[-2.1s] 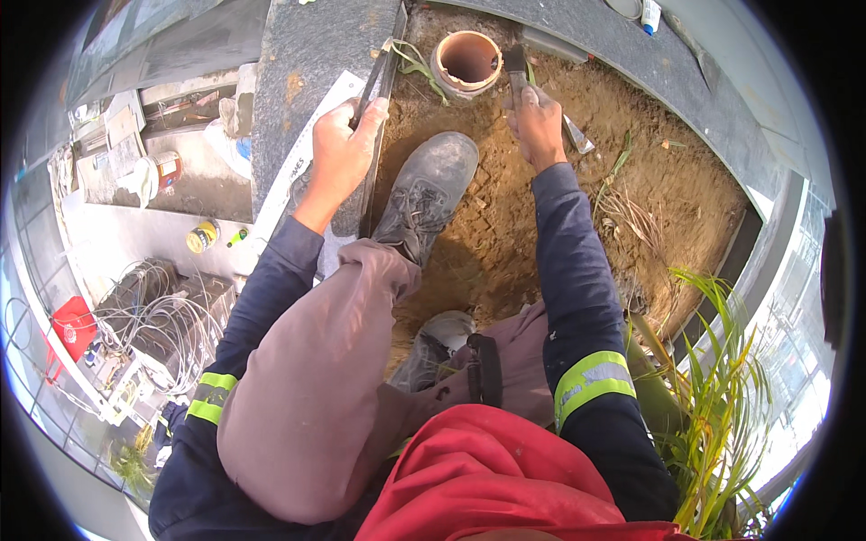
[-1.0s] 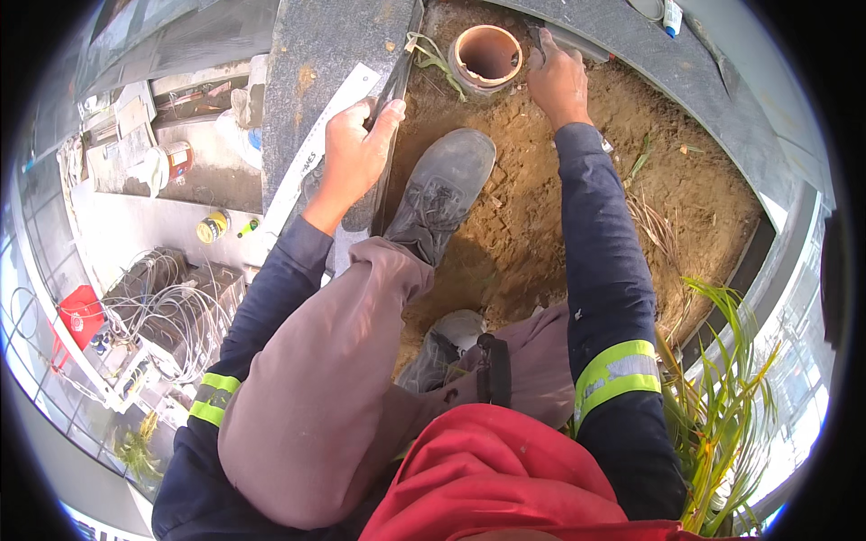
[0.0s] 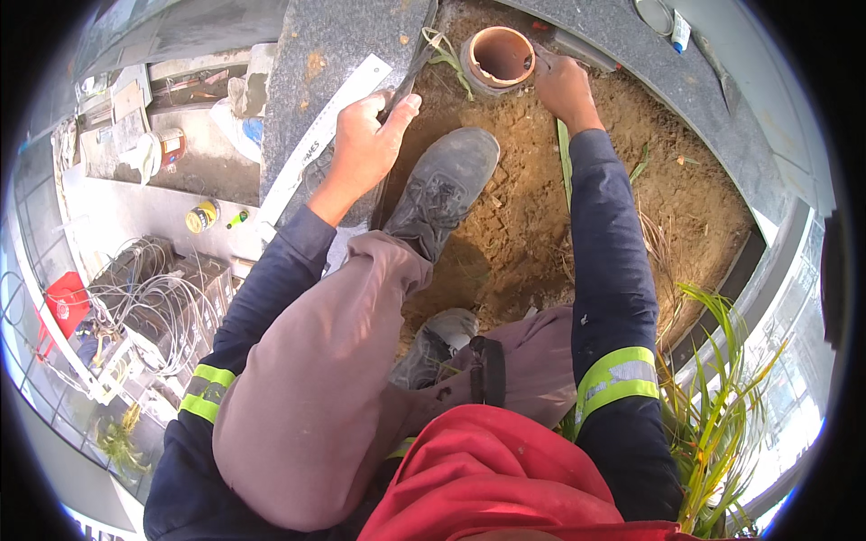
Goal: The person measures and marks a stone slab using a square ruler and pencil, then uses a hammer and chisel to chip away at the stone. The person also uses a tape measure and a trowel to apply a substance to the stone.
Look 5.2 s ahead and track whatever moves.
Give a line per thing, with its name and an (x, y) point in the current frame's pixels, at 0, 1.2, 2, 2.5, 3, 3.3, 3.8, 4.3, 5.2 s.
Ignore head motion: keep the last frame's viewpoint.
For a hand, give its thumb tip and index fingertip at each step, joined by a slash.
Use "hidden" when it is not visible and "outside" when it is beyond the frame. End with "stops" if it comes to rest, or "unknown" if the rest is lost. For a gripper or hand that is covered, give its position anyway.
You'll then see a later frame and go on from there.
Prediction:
black pencil: (407, 83) (403, 84) (413, 95) (425, 85) (405, 84) (403, 82) (400, 79) (383, 74) (415, 73)
metal putty knife (scraper): (541, 57) (553, 40) (573, 64) (558, 83) (561, 89) (557, 84) (559, 68) (551, 61) (552, 46)
left hand: (413, 103)/(404, 116) (409, 106)/(397, 123) (420, 118)/(406, 131) (432, 108)/(420, 123) (412, 107)/(396, 128) (410, 106)/(394, 126) (408, 102)/(388, 124) (394, 97)/(385, 115) (424, 98)/(413, 114)
right hand: (535, 59)/(539, 50) (559, 40)/(558, 30) (574, 67)/(576, 64) (569, 86)/(566, 83) (566, 117)/(566, 94) (562, 115)/(564, 91) (568, 86)/(561, 69) (557, 64)/(566, 60) (548, 56)/(551, 53)

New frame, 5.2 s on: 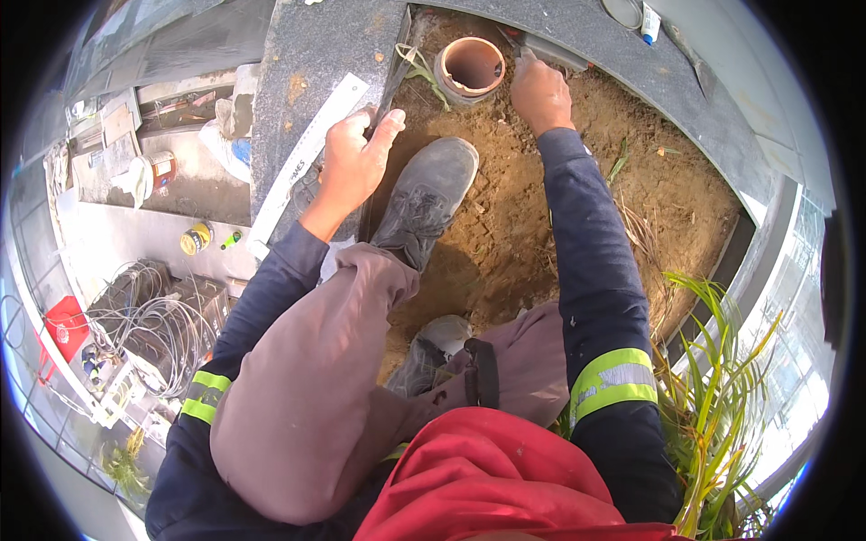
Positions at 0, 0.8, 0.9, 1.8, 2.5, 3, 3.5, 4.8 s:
black pencil: (390, 92) (384, 97) (383, 98) (389, 96) (400, 94) (384, 96) (373, 88) (349, 79)
metal putty knife (scraper): (522, 53) (523, 60) (522, 58) (461, 25) (488, 31) (510, 32) (424, 28) hidden
left hand: (399, 115)/(391, 131) (396, 119)/(389, 135) (394, 119)/(388, 135) (392, 119)/(387, 135) (405, 118)/(400, 132) (397, 116)/(394, 132) (385, 111)/(383, 127) (370, 94)/(370, 109)
right hand: (519, 63)/(522, 59) (520, 67)/(530, 69) (520, 67)/(530, 67) (464, 24)/(471, 19) (494, 35)/(494, 24) (517, 30)/(516, 25) (424, 31)/(437, 21) (411, 53)/(428, 51)

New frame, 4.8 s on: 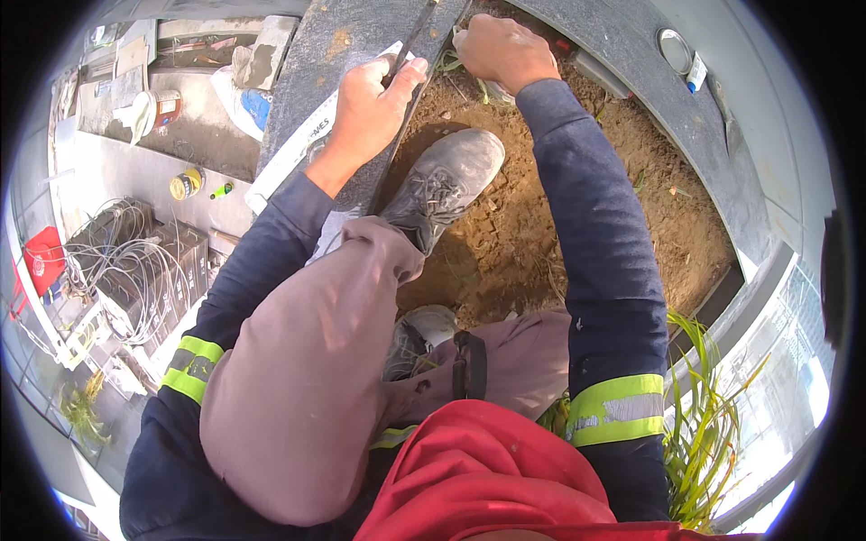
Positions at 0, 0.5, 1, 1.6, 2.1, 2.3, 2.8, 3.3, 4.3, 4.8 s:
black pencil: (409, 43) (402, 21) (394, 26) (445, 26) (454, 21) (424, 13) (408, 14) (414, 18) (426, 15) (412, 20)
metal putty knife (scraper): hidden (610, 92) (560, 101) (557, 128) (594, 99) (633, 152) (637, 151) (573, 110) (611, 139) (573, 117)
left hand: (428, 64)/(420, 79) (422, 52)/(418, 70) (415, 59)/(411, 77) (465, 57)/(462, 73) (471, 53)/(469, 74) (455, 44)/(455, 65) (440, 48)/(447, 70) (447, 47)/(449, 66) (449, 50)/(454, 70) (446, 49)/(446, 70)
right hand: (473, 36)/(487, 39) (624, 103)/(606, 95) (569, 119)/(567, 104) (563, 136)/(563, 138) (600, 107)/(606, 110) (634, 146)/(637, 144) (636, 153)/(639, 153) (569, 136)/(579, 114) (600, 148)/(608, 134) (566, 137)/(573, 121)

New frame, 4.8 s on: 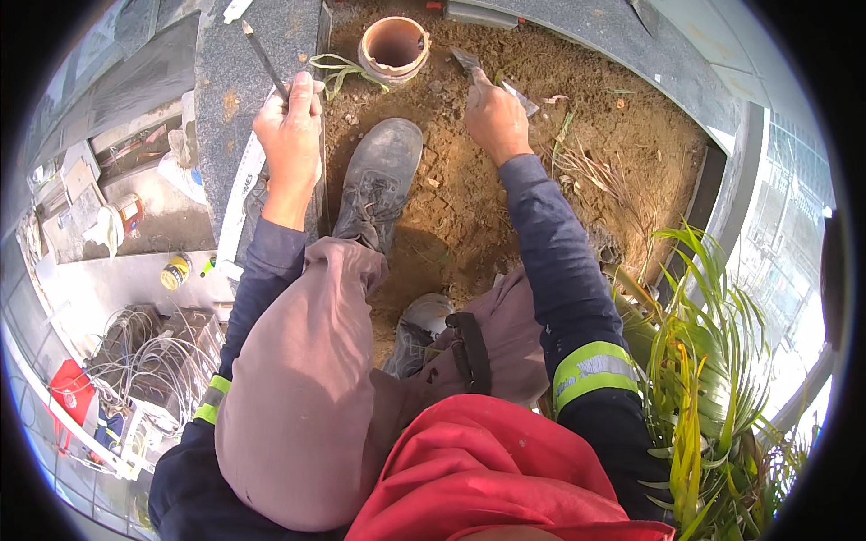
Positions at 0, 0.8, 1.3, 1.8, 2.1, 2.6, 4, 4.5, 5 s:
black pencil: (267, 64) (279, 60) (278, 61) (285, 68) (284, 69) (287, 73) (280, 77) (280, 75) (294, 78)
metal putty knife (scraper): (472, 68) (494, 62) (513, 48) (546, 44) (561, 46) (539, 42) (532, 48) (594, 73) (617, 113)
left hand: (305, 72)/(320, 88) (316, 74)/(330, 89) (314, 77)/(325, 90) (318, 85)/(332, 101) (316, 87)/(330, 102) (319, 88)/(333, 101) (313, 94)/(327, 106) (311, 94)/(327, 108) (325, 97)/(339, 112)
right hand: (473, 89)/(475, 71) (504, 78)/(503, 65) (529, 68)/(528, 57) (547, 57)/(553, 43) (553, 49)/(555, 33) (542, 52)/(545, 42) (540, 74)/(533, 48) (576, 83)/(580, 64) (612, 117)/(614, 117)

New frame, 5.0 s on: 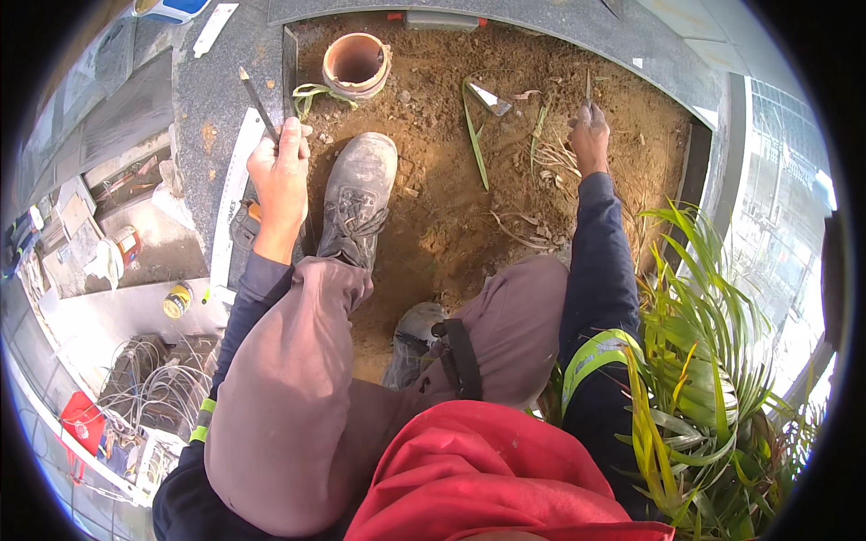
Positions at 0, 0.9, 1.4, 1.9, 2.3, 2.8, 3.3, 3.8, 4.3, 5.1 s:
black pencil: (260, 107) (277, 91) (277, 91) (396, 66) (484, 61) (241, 90) (237, 97) (219, 114) (313, 88) (181, 144)
metal putty knife (scraper): (589, 100) (625, 174) (561, 138) (523, 133) (504, 147) (388, 76) (434, 80) (454, 96) (450, 66) (202, 126)
left hand: (291, 122)/(307, 134) (307, 106)/(322, 118) (302, 105)/(315, 117) (411, 95)/(409, 94) (491, 101)/(481, 96) (274, 92)/(289, 88) (269, 99)/(283, 93) (258, 111)/(269, 105) (328, 112)/(343, 106) (206, 138)/(217, 146)
right hand: (584, 105)/(587, 105) (617, 178)/(613, 181) (556, 145)/(559, 133) (538, 152)/(531, 172) (523, 169)/(516, 174) (414, 115)/(402, 83) (445, 101)/(444, 82) (455, 103)/(461, 104) (458, 86)/(448, 102) outside

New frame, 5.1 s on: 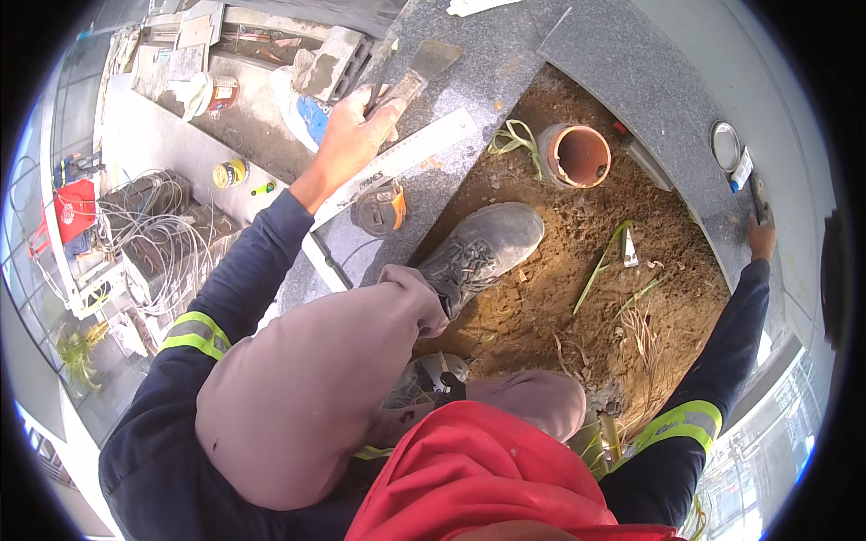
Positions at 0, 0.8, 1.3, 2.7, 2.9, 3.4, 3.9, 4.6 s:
black pencil: (377, 81) (437, 95) hidden hidden hidden hidden hidden hidden
metal putty knife (scraper): (411, 84) (444, 92) (436, 122) hidden hidden (431, 104) (425, 107) (430, 100)
dusty gray hammer: (760, 203) (449, 31) (427, 136) (417, 144) (386, 134) (398, 85) (392, 92) (390, 84)
left hand: (410, 101)/(407, 113) (443, 116)/(427, 106) (437, 133)/(428, 102) (438, 131)/(420, 136) (415, 134)/(412, 129) (431, 125)/(423, 109) (433, 125)/(424, 121) (433, 118)/(425, 108)
right hand: (759, 216)/(770, 207) (478, 33)/(485, 10) (478, 105)/(454, 82) (477, 102)/(471, 88) (452, 102)/(440, 79) (458, 80)/(444, 59) (453, 82)/(442, 66) (450, 83)/(441, 62)

